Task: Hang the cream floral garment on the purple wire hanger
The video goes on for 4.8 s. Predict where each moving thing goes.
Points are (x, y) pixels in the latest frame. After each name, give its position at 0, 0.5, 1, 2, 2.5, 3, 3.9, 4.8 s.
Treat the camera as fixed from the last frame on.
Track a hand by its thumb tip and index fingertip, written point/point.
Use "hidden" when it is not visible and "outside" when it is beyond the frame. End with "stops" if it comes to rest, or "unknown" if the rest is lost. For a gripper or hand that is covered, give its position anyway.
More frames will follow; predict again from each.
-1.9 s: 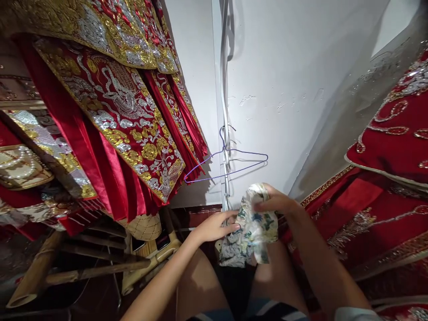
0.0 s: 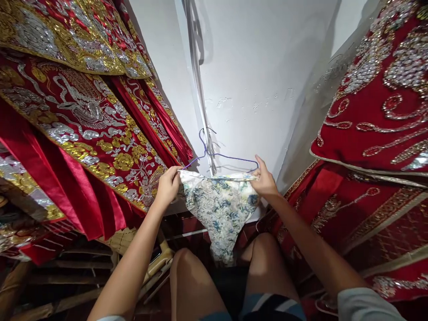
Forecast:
cream floral garment: (221, 210) (226, 203) (224, 199) (172, 236) (221, 206) (216, 207) (213, 201) (212, 206)
purple wire hanger: (213, 162) (209, 160) (209, 153) (187, 184) (228, 154) (206, 164) (201, 163) (201, 163)
left hand: (181, 173)/(186, 171) (185, 163)/(185, 169) (184, 166)/(184, 169) unknown
right hand: (250, 181)/(252, 157) (243, 166)/(238, 171) (265, 158)/(261, 152) (235, 183)/(230, 178) (278, 163)/(273, 165) (263, 185)/(265, 183) (219, 221)/(218, 227) (215, 178)/(212, 184)

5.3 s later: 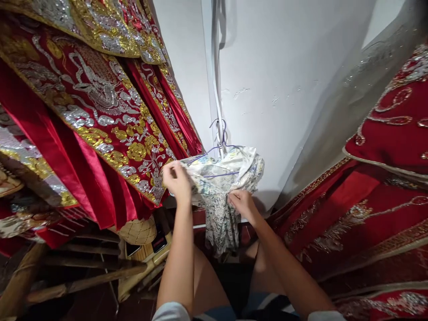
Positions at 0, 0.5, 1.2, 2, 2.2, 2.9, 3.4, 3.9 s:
cream floral garment: (218, 194) (235, 197) (246, 227) (222, 207) (225, 207) (224, 208) (235, 196) (235, 194)
purple wire hanger: (223, 158) (223, 158) (223, 158) (223, 158) (223, 158) (249, 153) (233, 149) (230, 148)
left hand: (177, 164)/(178, 165) (198, 186)/(200, 194) (246, 214)/(249, 211) (183, 188)/(188, 184) (181, 174)/(185, 173) (197, 162)/(204, 160) (188, 157)/(189, 154) (186, 169)/(187, 167)
right hand: (229, 196)/(231, 205) (245, 212)/(247, 222) (248, 211)/(244, 205) (244, 173)/(251, 178) (250, 175)/(258, 180) (254, 187)/(247, 178) (268, 171)/(267, 176) (278, 162)/(263, 162)

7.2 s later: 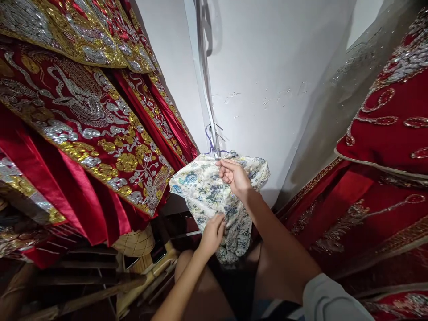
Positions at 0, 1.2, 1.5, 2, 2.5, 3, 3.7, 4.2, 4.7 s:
cream floral garment: (219, 201) (231, 202) (241, 210) (231, 229) (225, 214) (220, 210) (229, 201) (227, 194) (229, 201)
purple wire hanger: (214, 155) (214, 155) (214, 155) (214, 155) (214, 155) (222, 162) (217, 159) (215, 155) (215, 156)
left hand: (228, 221)/(228, 215) (195, 195)/(196, 200) (221, 186)/(224, 190) (227, 201)/(231, 190) (183, 212)/(186, 211) (180, 176)/(183, 172) (183, 175)/(186, 177) (178, 163)/(177, 161) (185, 169)/(187, 172)
right hand: (220, 159)/(217, 164) (242, 202)/(246, 212) (260, 206)/(260, 215) (226, 218)/(221, 209) (234, 175)/(238, 180) (235, 180)/(233, 177) (260, 167)/(259, 149) (257, 168)/(257, 170) (265, 164)/(256, 161)

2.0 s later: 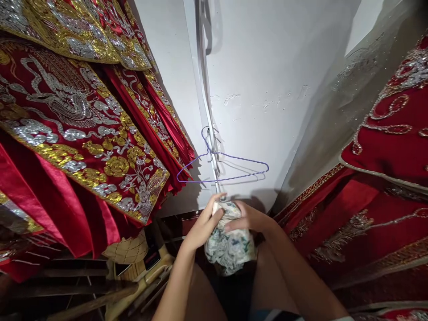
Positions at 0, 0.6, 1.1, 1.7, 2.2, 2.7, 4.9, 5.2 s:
cream floral garment: (229, 239) (222, 220) (217, 217) (227, 207) (224, 200) (227, 207) (217, 201) (224, 212)
purple wire hanger: (218, 167) (218, 167) (218, 168) (215, 164) (212, 159) (212, 160) (223, 157) (220, 166)
left hand: (224, 209)/(229, 196) (178, 219)/(182, 217) (175, 181)/(179, 176) (179, 179)/(182, 181) (174, 167)/(172, 165) (181, 173)/(183, 176) (181, 209)/(194, 205) (210, 235)/(205, 224)
right hand: (224, 228)/(219, 217) (232, 179)/(236, 184) (233, 185)/(231, 182) (259, 171)/(259, 153) (256, 173)/(256, 175) (265, 169)/(256, 165) (276, 178)/(277, 169) (280, 188)/(283, 183)

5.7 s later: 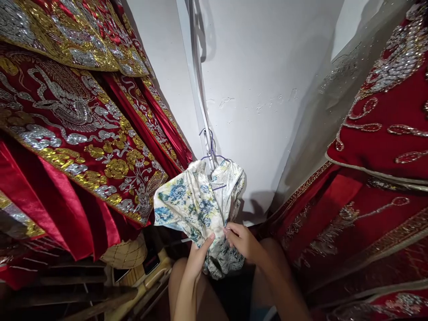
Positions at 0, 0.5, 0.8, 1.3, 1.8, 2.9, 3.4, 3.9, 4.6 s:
cream floral garment: (205, 212) (208, 212) (209, 213) (216, 205) (212, 204) (211, 201) (226, 206) (237, 239) (216, 225)
left hand: (213, 234)/(208, 224) (215, 236)/(209, 226) (197, 230)/(187, 229) (225, 231)/(228, 239) (224, 229)/(225, 233) (168, 172)/(172, 173) (190, 209)/(190, 211) (234, 206)/(236, 209) (187, 228)/(186, 239)
right hand: (223, 230)/(229, 242) (227, 227)/(233, 238) (231, 231)/(237, 241) (225, 216)/(223, 225) (223, 194)/(221, 200) (227, 195)/(227, 202) (238, 230)/(240, 238) (237, 202)/(225, 214) (223, 179)/(222, 182)

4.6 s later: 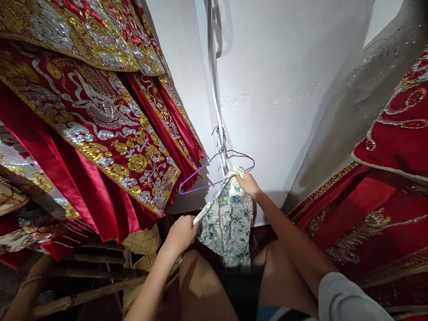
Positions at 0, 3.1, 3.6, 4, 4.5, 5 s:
cream floral garment: (227, 221) hidden (217, 210) (215, 205) (224, 200) (220, 203)
purple wire hanger: (219, 167) hidden hidden (224, 157) stops
right hand: (235, 176)/(234, 179) (270, 252)/(248, 233) (241, 218)/(242, 225) (229, 218)/(228, 224) (230, 233)/(234, 239) (230, 166)/(230, 171)

